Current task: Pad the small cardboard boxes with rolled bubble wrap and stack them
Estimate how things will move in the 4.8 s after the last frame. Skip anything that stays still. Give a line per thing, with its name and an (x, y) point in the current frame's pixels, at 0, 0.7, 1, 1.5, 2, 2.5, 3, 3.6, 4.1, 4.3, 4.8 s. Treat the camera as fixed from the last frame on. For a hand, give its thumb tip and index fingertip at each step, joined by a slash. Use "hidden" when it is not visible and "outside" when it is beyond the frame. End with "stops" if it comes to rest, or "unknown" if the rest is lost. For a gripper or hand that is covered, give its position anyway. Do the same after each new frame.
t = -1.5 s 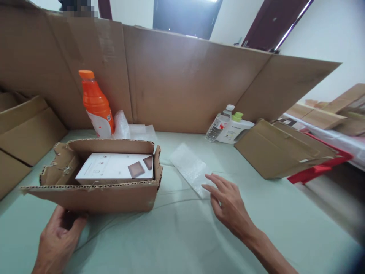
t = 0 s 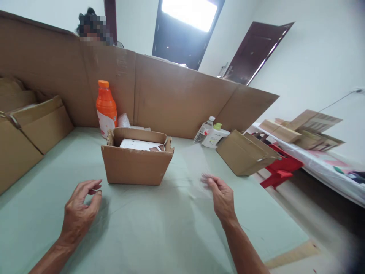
small bubble wrap sheet: (197, 171) (158, 233) (161, 230) (154, 233) (149, 245) (139, 242) (145, 242) (129, 137) (116, 140) (114, 141) (109, 146)
left hand: (99, 191)/(101, 182) (139, 266)/(143, 271) (145, 241)/(152, 225) (139, 253)/(148, 232) (135, 260)/(145, 234) (127, 257)/(124, 220) (130, 250)/(133, 215) (119, 185)/(111, 164) (118, 185)/(109, 163) stops
right hand: (208, 177)/(202, 177) (188, 247)/(189, 223) outside/(159, 272) (174, 263)/(168, 249) (166, 263)/(158, 252) (153, 253)/(148, 247) (156, 242)/(154, 239) (137, 132)/(140, 136) (122, 134)/(123, 139) (125, 134)/(127, 139) (115, 143)/(117, 146)

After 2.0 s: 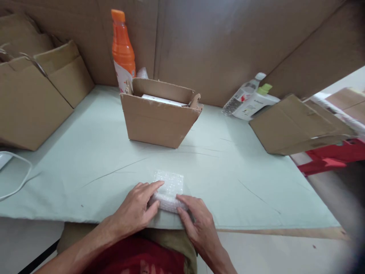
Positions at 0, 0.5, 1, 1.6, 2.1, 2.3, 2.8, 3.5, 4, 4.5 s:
small bubble wrap sheet: (168, 192) (159, 188) (165, 189) (153, 85) (138, 93) (137, 94) (131, 96) (131, 93) (134, 100) (136, 100)
left hand: (155, 199)/(164, 184) (149, 195)/(146, 170) (152, 191)/(155, 167) (141, 142)/(134, 122) (141, 142)/(132, 120) (140, 142)/(132, 120) (141, 142)/(131, 119) (140, 142)/(134, 120) (140, 142)/(134, 121) (138, 140)/(134, 120)
right hand: (182, 208)/(176, 198) (171, 198)/(167, 193) (175, 191)/(173, 189) (163, 80)/(165, 87) (144, 87)/(145, 94) (148, 86)/(150, 93) (137, 94)/(140, 98) (130, 96)/(128, 97) (136, 100)/(132, 103) (138, 101)/(137, 105)

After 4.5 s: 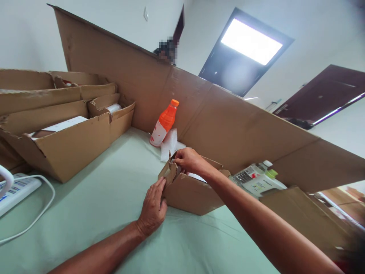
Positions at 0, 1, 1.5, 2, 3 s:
small cardboard box holding a white carton: (194, 190) (197, 184) (161, 176) (135, 134) (134, 124)
small bubble wrap sheet: (176, 164) (148, 165) (133, 166) (115, 130) hidden
left hand: (161, 199)/(166, 179) (176, 195)/(170, 170) (138, 205)/(127, 177) (128, 156)/(118, 144) (134, 154)/(131, 146)
right hand: (175, 163)/(173, 167) (213, 206)/(211, 195) (179, 185)/(178, 174) unknown

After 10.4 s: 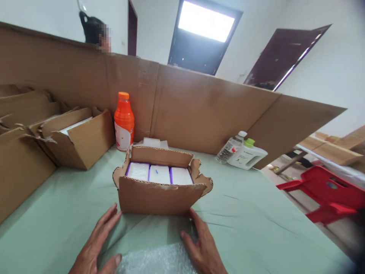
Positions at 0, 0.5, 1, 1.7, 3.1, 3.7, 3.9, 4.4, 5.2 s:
wide bubble wrap sheet: (155, 261) (155, 261) (155, 261) outside outside outside (152, 272) (144, 261) (171, 248)

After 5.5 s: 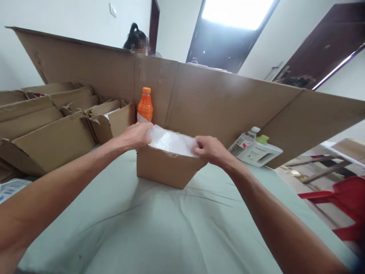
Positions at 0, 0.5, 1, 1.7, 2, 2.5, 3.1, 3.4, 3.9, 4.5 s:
small cardboard box holding purple-edged packs: (170, 160) (170, 160) (170, 160) (74, 155) (72, 151) stops
wide bubble wrap sheet: (173, 142) (177, 151) (171, 147) (63, 149) (63, 143) (61, 143) (61, 143) (61, 143) (70, 149) (148, 130)
left hand: (148, 136)/(151, 134) (166, 142)/(156, 148) (142, 161)/(136, 144) (75, 198)/(47, 184) (81, 191)/(54, 178) (92, 210)/(79, 194) (99, 223)/(108, 207) (120, 181)/(128, 174) (119, 167)/(121, 154) (122, 170)/(127, 158)
right hand: (198, 147)/(197, 148) (186, 144)/(188, 147) (203, 181)/(203, 174) (107, 165)/(113, 150) (99, 174)/(105, 158) (107, 205)/(107, 187) (199, 201)/(199, 191) (153, 180)/(150, 173) (83, 144)/(80, 139) (148, 113)/(150, 115)

